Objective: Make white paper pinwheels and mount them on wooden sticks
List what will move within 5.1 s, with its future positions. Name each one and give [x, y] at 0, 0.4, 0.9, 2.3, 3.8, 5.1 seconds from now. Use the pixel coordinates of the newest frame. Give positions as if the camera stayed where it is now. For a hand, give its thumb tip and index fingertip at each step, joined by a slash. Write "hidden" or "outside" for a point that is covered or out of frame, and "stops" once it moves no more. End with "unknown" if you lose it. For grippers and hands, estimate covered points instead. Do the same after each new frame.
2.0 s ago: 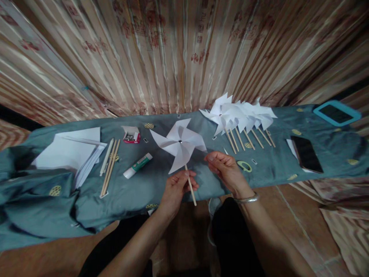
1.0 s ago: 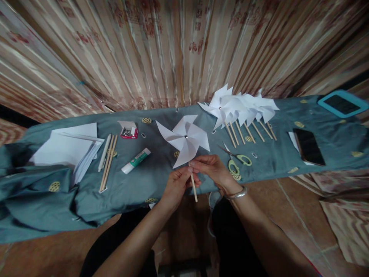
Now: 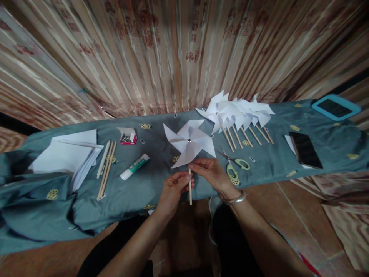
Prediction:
white paper pinwheel on wooden stick: [189, 141] [184, 140] [183, 140] [181, 140] [186, 138] [187, 138]
right hand: [187, 165]/[189, 170] [214, 143]/[213, 146] [205, 147]/[205, 147] [200, 151]/[202, 155] [193, 158]/[195, 164] [187, 163]/[190, 169]

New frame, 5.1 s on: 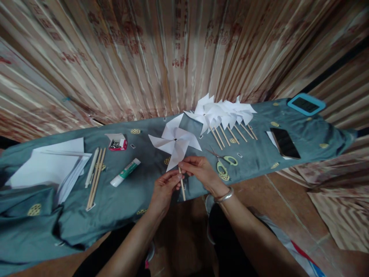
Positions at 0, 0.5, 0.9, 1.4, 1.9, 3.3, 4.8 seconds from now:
right hand: [176, 163]/[180, 169] [190, 153]/[192, 160] [207, 141]/[207, 141] [200, 146]/[201, 141] [198, 149]/[198, 145] [188, 157]/[189, 162] [203, 144]/[204, 140]

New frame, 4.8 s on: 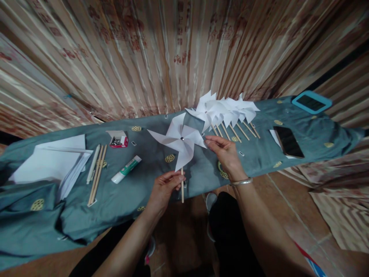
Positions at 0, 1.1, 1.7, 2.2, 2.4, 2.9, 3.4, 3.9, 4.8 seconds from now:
white paper pinwheel on wooden stick: [182, 139] [175, 138] [172, 137] [172, 137] [173, 138] [174, 138] [176, 139] [177, 139] [173, 137]
right hand: [204, 142]/[205, 138] [196, 148]/[198, 153] [187, 156]/[189, 159] [181, 160]/[184, 164] [178, 161]/[182, 166] [174, 164]/[179, 168] [206, 139]/[207, 140] [200, 143]/[201, 145] [193, 148]/[195, 154]

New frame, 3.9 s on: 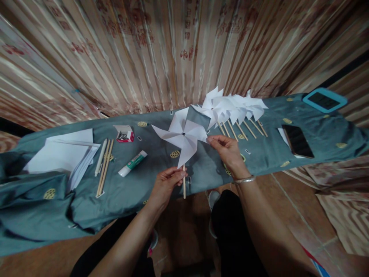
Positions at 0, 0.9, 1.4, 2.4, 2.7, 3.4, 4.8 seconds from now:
right hand: [207, 139]/[207, 141] [200, 144]/[201, 150] [196, 148]/[198, 154] [183, 160]/[186, 163] [182, 161]/[184, 163] [201, 144]/[204, 154] [204, 141]/[206, 145]

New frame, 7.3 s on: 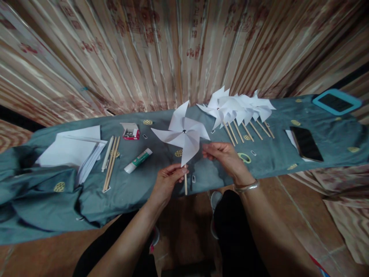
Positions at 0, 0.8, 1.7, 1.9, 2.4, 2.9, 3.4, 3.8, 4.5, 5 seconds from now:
white paper pinwheel on wooden stick: [184, 132] [189, 134] [182, 131] [182, 130] [184, 131] [185, 130] [186, 130] [186, 130] [196, 137] [195, 136]
left hand: [190, 169]/[188, 167] [192, 172]/[190, 169] [188, 168]/[186, 166] [189, 168]/[186, 166] [190, 168]/[187, 166] [191, 167]/[188, 166] [191, 168]/[188, 166] [191, 168]/[189, 166] [196, 174]/[195, 172] [194, 174]/[193, 172]
right hand: [201, 145]/[203, 154] [211, 139]/[212, 141] [197, 149]/[199, 155] [196, 151]/[199, 155] [195, 154]/[196, 157] [195, 154]/[195, 157] [190, 156]/[189, 160] [184, 160]/[188, 165] [219, 133]/[219, 132] [215, 138]/[216, 139]

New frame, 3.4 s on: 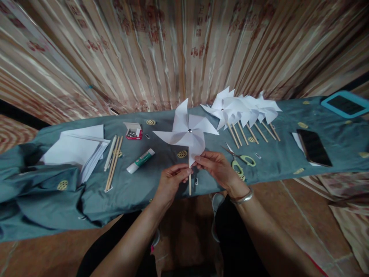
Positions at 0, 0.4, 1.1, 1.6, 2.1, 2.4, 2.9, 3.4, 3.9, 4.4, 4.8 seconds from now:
white paper pinwheel on wooden stick: [190, 131] [190, 131] [200, 138] [199, 137] [193, 135] [191, 134] [189, 133] [189, 133] [189, 134] [190, 134] [192, 135]
left hand: [195, 170]/[191, 168] [195, 170]/[192, 168] [199, 177]/[198, 174] [198, 176]/[196, 174] [195, 174]/[193, 171] stops
right hand: [194, 158]/[193, 162] [188, 162]/[192, 167] [224, 135]/[224, 134] [220, 140]/[221, 141] [213, 144]/[215, 147] [209, 147]/[211, 151] [205, 149]/[208, 155] [200, 153]/[205, 160] [195, 157]/[198, 163] [193, 157]/[195, 164] [223, 136]/[222, 138]

